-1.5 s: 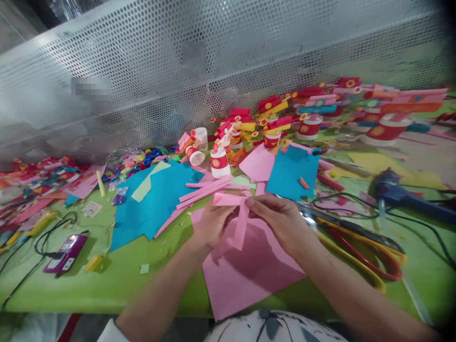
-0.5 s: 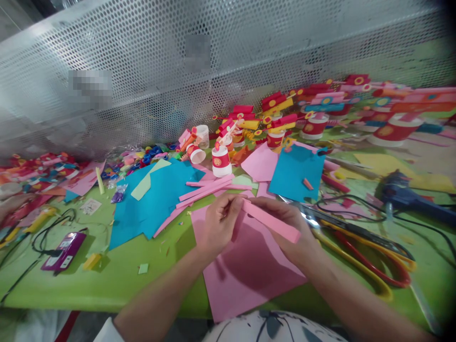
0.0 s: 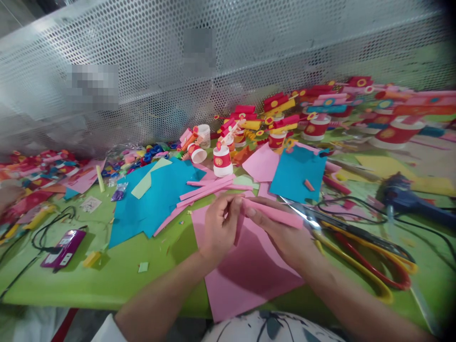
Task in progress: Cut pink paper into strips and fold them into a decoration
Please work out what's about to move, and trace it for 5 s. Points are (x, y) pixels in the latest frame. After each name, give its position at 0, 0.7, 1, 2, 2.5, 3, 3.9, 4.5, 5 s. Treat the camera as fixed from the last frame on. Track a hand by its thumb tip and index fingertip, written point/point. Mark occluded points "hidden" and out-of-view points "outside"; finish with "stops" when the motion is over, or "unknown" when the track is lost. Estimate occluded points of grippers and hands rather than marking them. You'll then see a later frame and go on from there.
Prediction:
folded pink paper strips: (249, 208) (251, 204) (251, 204) (251, 199) (247, 199) (250, 202) (251, 211) (246, 207) (267, 236)
left hand: (239, 197)/(246, 201) (247, 204)/(248, 205) (246, 202)/(247, 205) (248, 203)/(247, 204) (241, 197)/(239, 198) (250, 207)/(249, 207) (250, 211)/(247, 220) (244, 208)/(241, 217) (253, 221)/(248, 229)
right hand: (245, 207)/(239, 201) (255, 200)/(248, 197) (253, 201)/(246, 198) (253, 199)/(249, 200) (273, 192)/(264, 184) (253, 206)/(250, 209) (252, 209)/(252, 217) (249, 216)/(246, 208) unknown

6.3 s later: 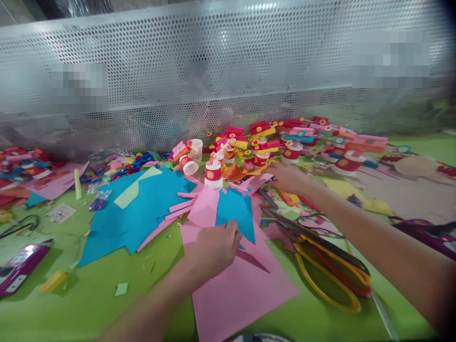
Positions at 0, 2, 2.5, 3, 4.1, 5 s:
folded pink paper strips: (250, 249) (249, 241) (255, 247) (241, 222) (247, 211) (240, 213)
left hand: (239, 233)/(235, 238) (238, 228)/(234, 234) (245, 232)/(243, 241) (232, 207)/(232, 220) (237, 218)/(237, 209) (236, 219)/(235, 224)
right hand: (268, 180)/(261, 173) (279, 179)/(287, 181) (251, 191)/(255, 191) (276, 204)/(267, 194) (242, 217)/(243, 212) (234, 223)/(236, 233)

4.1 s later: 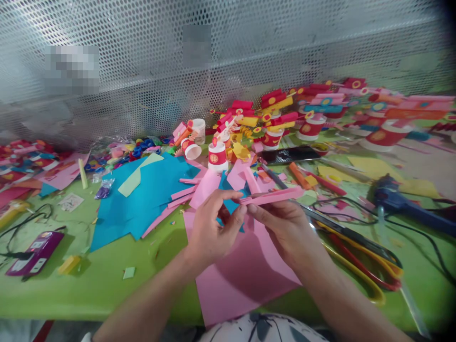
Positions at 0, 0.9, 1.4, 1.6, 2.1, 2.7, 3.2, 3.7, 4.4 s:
folded pink paper strips: (254, 199) (246, 200) (240, 188) (246, 195) (244, 202) (244, 201) (239, 203) stops
left hand: (242, 207)/(242, 197) (241, 208)/(240, 213) (236, 193)/(233, 198) (243, 199)/(240, 202) (247, 206)/(244, 201) (245, 203)/(244, 207) (241, 199)/(243, 208) (240, 199)/(242, 209) (237, 200)/(241, 212)
right hand: (248, 206)/(249, 200) (239, 212)/(241, 221) (250, 205)/(247, 194) (247, 205)/(248, 200) (246, 209)/(246, 209) (245, 211)/(245, 210) (243, 209)/(246, 214) (242, 211)/(244, 216) (244, 208)/(242, 213)

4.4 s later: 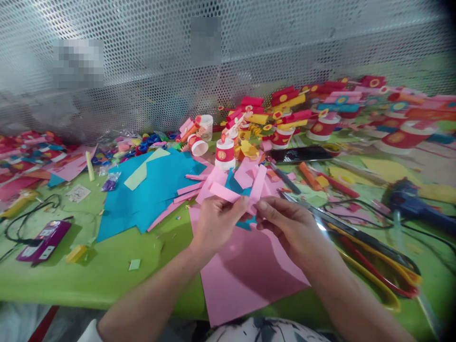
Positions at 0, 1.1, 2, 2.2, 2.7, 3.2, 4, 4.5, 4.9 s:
folded pink paper strips: (249, 200) (249, 199) (240, 202) (242, 204) (246, 209) (245, 209) (251, 206) (251, 205) (248, 199)
left hand: (247, 197)/(251, 210) (248, 203)/(250, 208) (249, 201)/(250, 200) (245, 199)/(249, 195) (251, 195)/(252, 197) (247, 195)/(248, 198) (258, 208)/(252, 189) (260, 210)/(264, 201) (256, 201)/(260, 199)
right hand: (255, 205)/(252, 210) (248, 207)/(248, 210) (260, 209)/(245, 203) (258, 213)/(244, 201) (263, 214)/(245, 203) (264, 214)/(244, 205) (261, 211)/(263, 201) (264, 208)/(264, 199) (257, 208)/(257, 193)

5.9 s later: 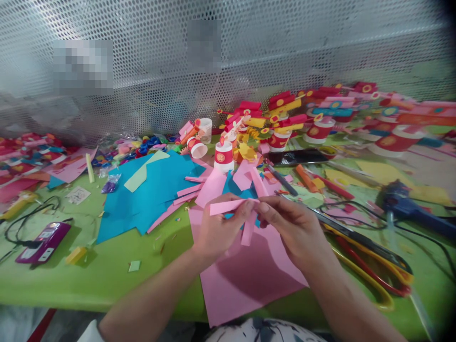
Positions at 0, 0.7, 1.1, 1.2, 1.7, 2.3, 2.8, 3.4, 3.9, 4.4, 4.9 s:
folded pink paper strips: (247, 208) (247, 202) (249, 203) (252, 206) (255, 209) (259, 213) (261, 212) (259, 210) (255, 204) stops
left hand: (252, 200)/(251, 208) (259, 207)/(258, 210) (264, 210)/(263, 208) (259, 206)/(265, 209) (253, 202)/(252, 212) (255, 200)/(252, 209) (259, 199)/(257, 202) (254, 198)/(252, 203) (245, 193)/(245, 198) (255, 205)/(251, 198) (250, 203)/(251, 203)
right hand: (256, 206)/(252, 205) (260, 203)/(256, 207) (259, 203)/(256, 209) (259, 202)/(258, 209) (260, 202)/(261, 209) (257, 204)/(258, 208) (256, 212)/(258, 205) (256, 212)/(256, 207) (246, 217)/(247, 200) (255, 205)/(250, 203) (250, 209)/(249, 208)

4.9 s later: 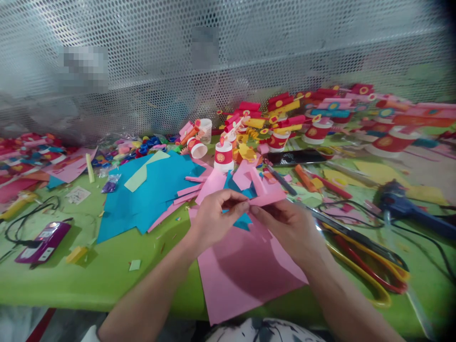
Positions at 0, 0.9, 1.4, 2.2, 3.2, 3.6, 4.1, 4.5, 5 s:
folded pink paper strips: (257, 201) (257, 195) (254, 200) (250, 200) (253, 199) (253, 200) (251, 200) (247, 199) (247, 200)
right hand: (250, 208)/(250, 207) (256, 201)/(256, 201) (256, 204)/(262, 215) (252, 204)/(253, 212) (257, 201)/(256, 205) (256, 203)/(257, 207) (256, 204)/(258, 210) (253, 206)/(251, 207) (255, 206)/(255, 201)

